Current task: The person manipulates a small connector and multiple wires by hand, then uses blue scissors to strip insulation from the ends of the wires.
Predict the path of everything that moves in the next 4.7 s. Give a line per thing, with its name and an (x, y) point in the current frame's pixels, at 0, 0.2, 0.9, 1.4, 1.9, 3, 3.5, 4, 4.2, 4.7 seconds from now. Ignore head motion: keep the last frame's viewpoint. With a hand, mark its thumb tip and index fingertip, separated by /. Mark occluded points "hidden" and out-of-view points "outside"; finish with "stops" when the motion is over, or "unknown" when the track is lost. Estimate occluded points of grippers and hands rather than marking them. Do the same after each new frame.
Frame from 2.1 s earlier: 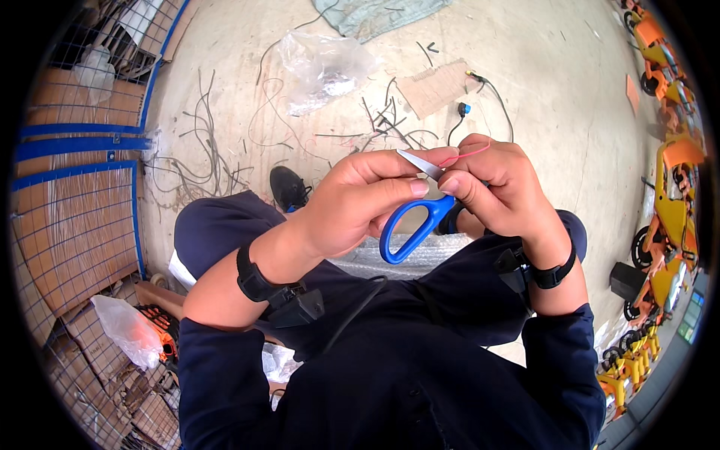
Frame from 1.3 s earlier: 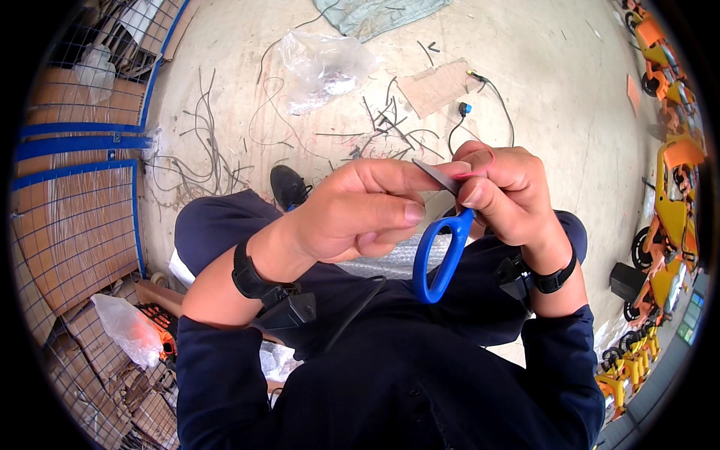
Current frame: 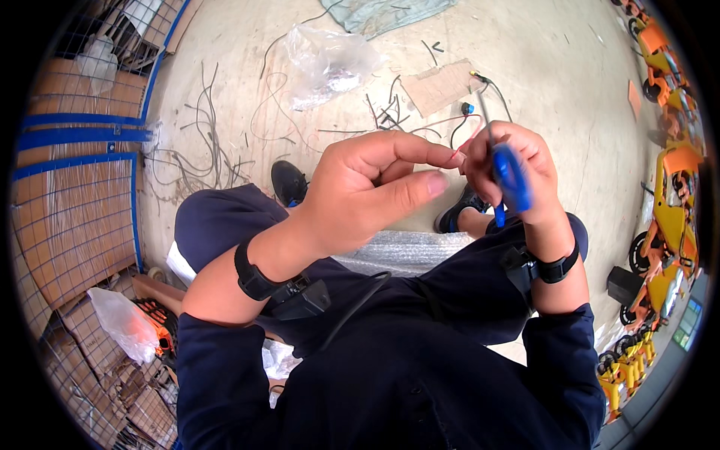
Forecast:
blue-handled scissors: (501, 163) (524, 154) (491, 149) (475, 145) (459, 202) (454, 191) (473, 197) (457, 198) stops
thin red wire: (464, 146) (470, 156) (464, 167) (468, 163) (454, 160) (446, 147) (462, 148) (459, 151) (461, 148) (466, 154)
left hand: (433, 186)/(444, 156) (436, 185)/(449, 169) (446, 189)/(450, 176) (449, 188)/(462, 180) (427, 166)/(445, 159) (429, 169)/(446, 159) (422, 190)/(450, 164) (428, 188)/(454, 160) (424, 184)/(450, 163) (421, 198)/(461, 164)
right hand: (504, 140)/(469, 160) (534, 120)/(467, 127) (499, 113)/(477, 140) (476, 109)/(462, 143) (458, 181)/(467, 198) (450, 172)/(461, 184) (469, 171)/(471, 189) (452, 180)/(459, 188) (452, 175)/(459, 184) (456, 179)/(460, 179)

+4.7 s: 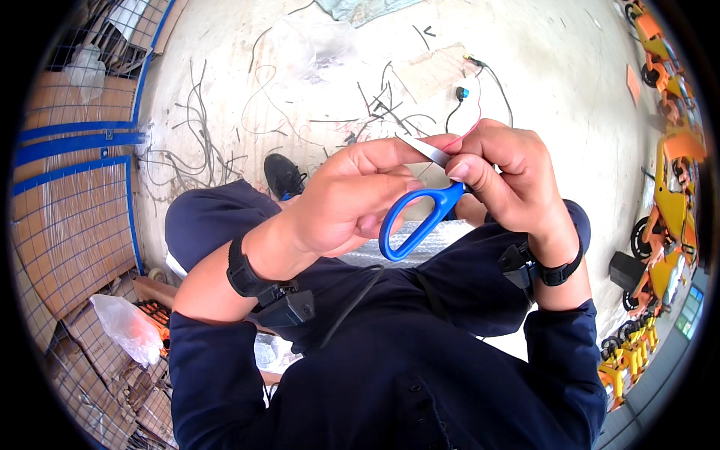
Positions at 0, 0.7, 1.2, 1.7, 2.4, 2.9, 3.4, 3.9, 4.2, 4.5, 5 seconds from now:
blue-handled scissors: (452, 187) (447, 180) (477, 162) (444, 183) (445, 173) (441, 183) (478, 140) (442, 187) (471, 161) (466, 152) (445, 175)
thin red wire: (457, 139) (450, 130) (443, 131) (446, 137) (442, 130) (439, 135) (446, 130) (440, 143) (462, 133) (452, 128) (430, 119)
left hand: (409, 189)/(451, 150) (403, 181)/(439, 138) (404, 176)/(441, 137) (407, 163)/(438, 143) (399, 165)/(434, 146) (404, 163)/(433, 143) (400, 162)/(437, 137) (409, 174)/(441, 164) (432, 161)/(458, 152) (417, 164)/(443, 151) (401, 148)/(432, 121)
right hand: (447, 167)/(451, 167) (439, 160)/(443, 160) (473, 139)/(470, 140) (438, 168)/(443, 166) (441, 154)/(444, 155) (438, 168)/(441, 166) (474, 127)/(473, 130) (441, 168)/(444, 167) (480, 137)/(482, 156) (475, 134)/(480, 153) (447, 157)/(446, 159)

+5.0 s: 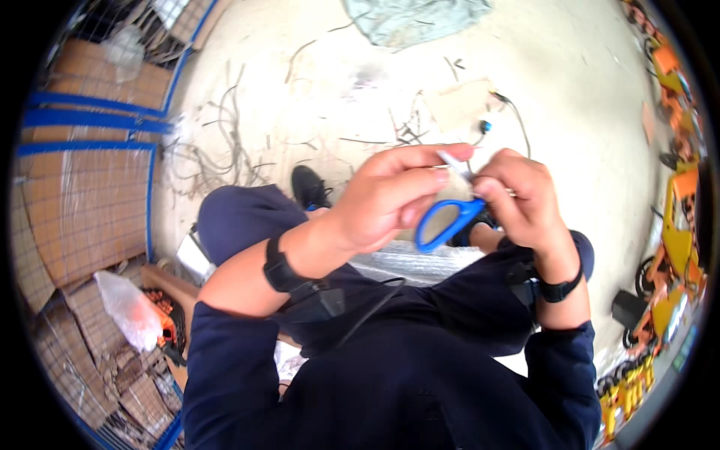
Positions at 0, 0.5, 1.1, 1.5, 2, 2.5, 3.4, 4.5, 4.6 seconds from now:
blue-handled scissors: (472, 200) (471, 202) (510, 167) (467, 200) (467, 195) (482, 198) (468, 196) (464, 202) (465, 203)
thin red wire: (466, 151) (475, 166) (469, 151) (469, 160) (469, 158) (477, 158) (467, 162) stops
left hand: (441, 174)/(467, 153) (441, 188)/(465, 185) (433, 178)/(463, 155) (435, 187)/(465, 161) (429, 186)/(458, 166) (436, 183)/(467, 159) (431, 185)/(455, 174) (445, 182)/(464, 176) (448, 181)/(465, 174)
right hand: (476, 185)/(475, 186) (469, 187)/(472, 189) (511, 150)/(505, 163) (467, 184)/(468, 185) (466, 180)/(469, 183) (483, 180)/(483, 184) (466, 180)/(472, 185) (468, 187)/(472, 198) (469, 187)/(473, 198)

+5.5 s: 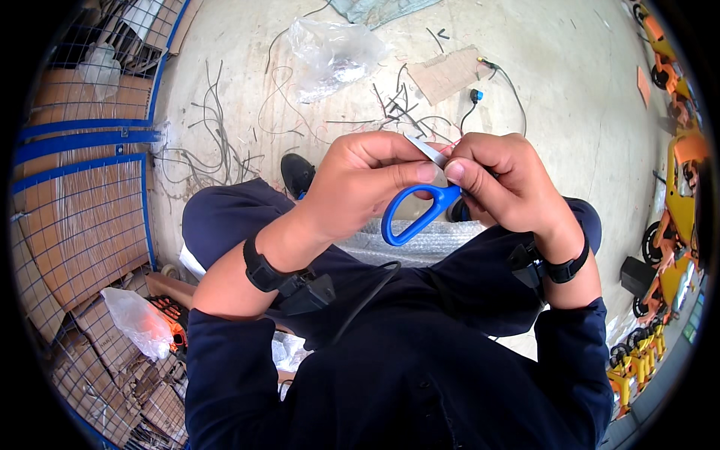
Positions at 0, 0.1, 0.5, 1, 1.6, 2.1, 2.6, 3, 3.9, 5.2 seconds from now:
blue-handled scissors: (450, 187) (450, 180) (459, 186) (467, 189) (458, 189) (459, 183) (478, 187) (455, 199) (470, 148) (449, 173)
thin red wire: (446, 147) (446, 142) (455, 146) (459, 145) (453, 146) (455, 142) (460, 146) (450, 138) (447, 132) (454, 155)
left hand: (423, 167)/(436, 162) (419, 165)/(437, 162) (417, 173)/(446, 160) (418, 175)/(442, 173) (417, 173)/(449, 159) (411, 176)/(443, 163) (419, 201)/(461, 158) (420, 188)/(456, 134) (421, 181)/(457, 128) (419, 143)/(448, 125)
right hand: (449, 167)/(458, 181) (448, 165)/(458, 177) (454, 167)/(461, 175) (462, 169)/(466, 177) (456, 174)/(461, 174) (455, 165)/(462, 168) (471, 163)/(472, 181) (455, 183)/(460, 186) (468, 138)/(470, 133) (474, 167)/(461, 164)

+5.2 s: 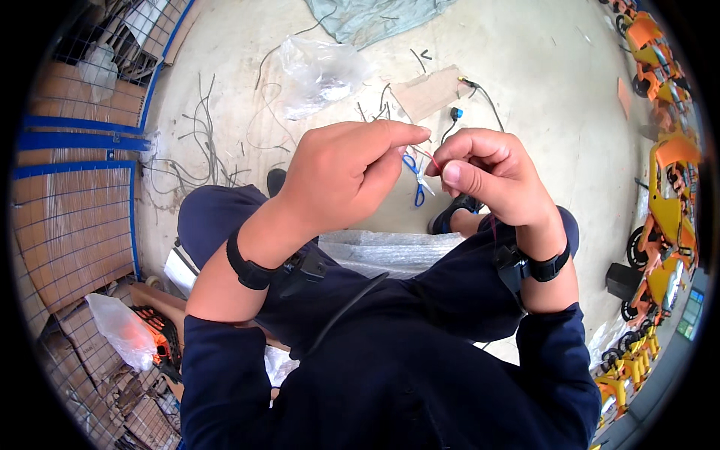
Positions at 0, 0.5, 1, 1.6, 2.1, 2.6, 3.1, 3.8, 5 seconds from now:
thin red wire: (430, 157) (431, 161) (432, 166) (437, 169) (448, 170) (442, 170) (446, 168) (431, 144) (423, 145)
left hand: (399, 147)/(424, 131) (403, 161)/(421, 150) (411, 166)/(423, 163) (421, 169)/(430, 168) (430, 176)/(437, 171) (427, 173)/(433, 173) (431, 181)/(439, 176) (420, 153)/(427, 152) (410, 155)/(413, 151)
right hand: (448, 167)/(437, 166) (449, 168)/(448, 159) (448, 168)/(448, 160) (452, 168)/(452, 162) (457, 168)/(457, 162) (454, 165)/(451, 160) (456, 165)/(453, 161) (445, 146)/(444, 129) (435, 147)/(432, 139)

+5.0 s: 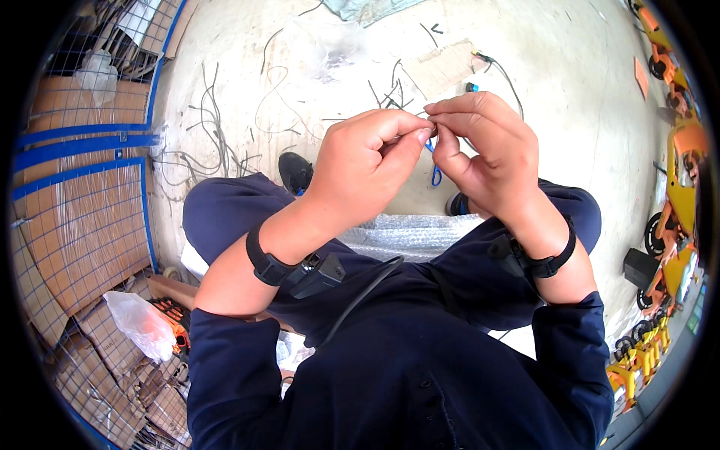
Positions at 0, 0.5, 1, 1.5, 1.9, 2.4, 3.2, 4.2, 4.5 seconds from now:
right hand: (447, 128)/(443, 119) (446, 131)/(447, 118) (443, 126)/(442, 117) (441, 133)/(440, 129) (434, 136)/(441, 132) (452, 124)/(457, 116) (435, 129)/(438, 120) (443, 129)/(441, 121) (442, 136)/(443, 124)

